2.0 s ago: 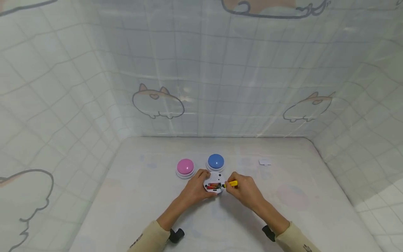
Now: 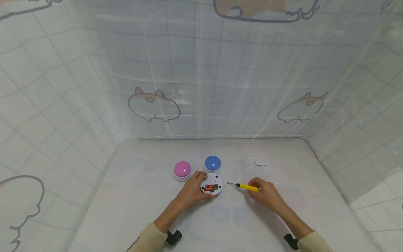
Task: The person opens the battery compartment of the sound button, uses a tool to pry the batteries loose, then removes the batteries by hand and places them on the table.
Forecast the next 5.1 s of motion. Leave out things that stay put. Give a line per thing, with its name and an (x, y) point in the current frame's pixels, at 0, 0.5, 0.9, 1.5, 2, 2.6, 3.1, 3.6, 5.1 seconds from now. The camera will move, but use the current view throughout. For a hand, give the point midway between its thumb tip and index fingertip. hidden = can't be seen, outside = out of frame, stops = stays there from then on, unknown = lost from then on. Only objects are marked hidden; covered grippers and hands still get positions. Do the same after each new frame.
red battery: (211, 185) (211, 186) (211, 185) (211, 186) (211, 186) (211, 186) (215, 185) (238, 175) (278, 173)
right hand: (244, 191) (244, 195) (244, 197) (229, 188) (210, 186) (210, 188) (214, 186) (237, 177) (278, 175)

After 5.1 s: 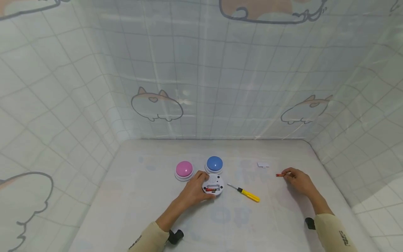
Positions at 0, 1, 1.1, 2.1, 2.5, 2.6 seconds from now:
white round sound button: (213, 185) (214, 185) (213, 186) (210, 184) (207, 192) (202, 194)
red battery: (212, 190) (212, 190) (212, 190) (210, 189) (225, 181) (232, 181)
left hand: (207, 189) (208, 189) (208, 189) (208, 190) (200, 197) (196, 200)
right hand: (280, 177) (219, 181) (214, 184) (204, 192) (219, 186) (226, 186)

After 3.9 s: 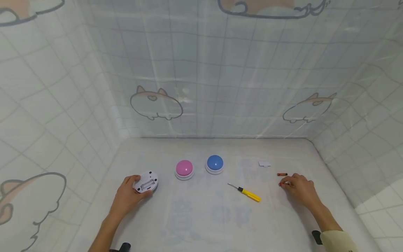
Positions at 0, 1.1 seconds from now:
white round sound button: (145, 182) (141, 172)
left hand: (139, 186) (133, 176)

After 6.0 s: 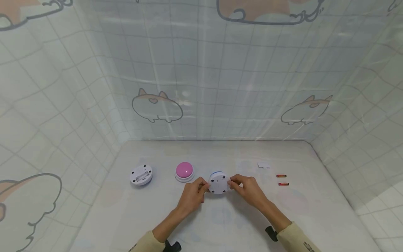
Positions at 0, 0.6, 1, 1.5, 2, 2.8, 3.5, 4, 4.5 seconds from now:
right hand: (223, 185) (221, 181) (219, 181) (221, 180) (219, 182) (221, 180) (220, 180) (219, 179) (222, 177)

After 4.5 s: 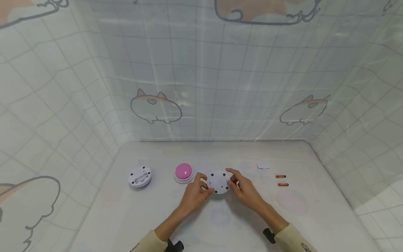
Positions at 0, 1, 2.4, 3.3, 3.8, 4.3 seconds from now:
blue sound button with white base: (219, 182) (218, 183) (218, 191) stops
white battery cover: (214, 183) (215, 187) (219, 197) stops
left hand: (205, 186) (204, 186) (207, 195) (212, 193) stops
right hand: (221, 178) (221, 178) (219, 189) (218, 193) (216, 197) (216, 196)

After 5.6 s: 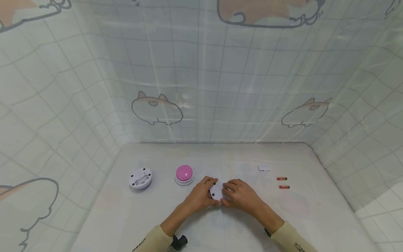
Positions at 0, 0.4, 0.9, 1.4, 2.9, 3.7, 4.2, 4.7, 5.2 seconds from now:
white battery cover: (219, 197) (219, 195) (219, 197) (220, 197) (248, 171) stops
right hand: (218, 197) (217, 197) (217, 200) (217, 201) (245, 175) (244, 171) (243, 170) (241, 193) (243, 208)

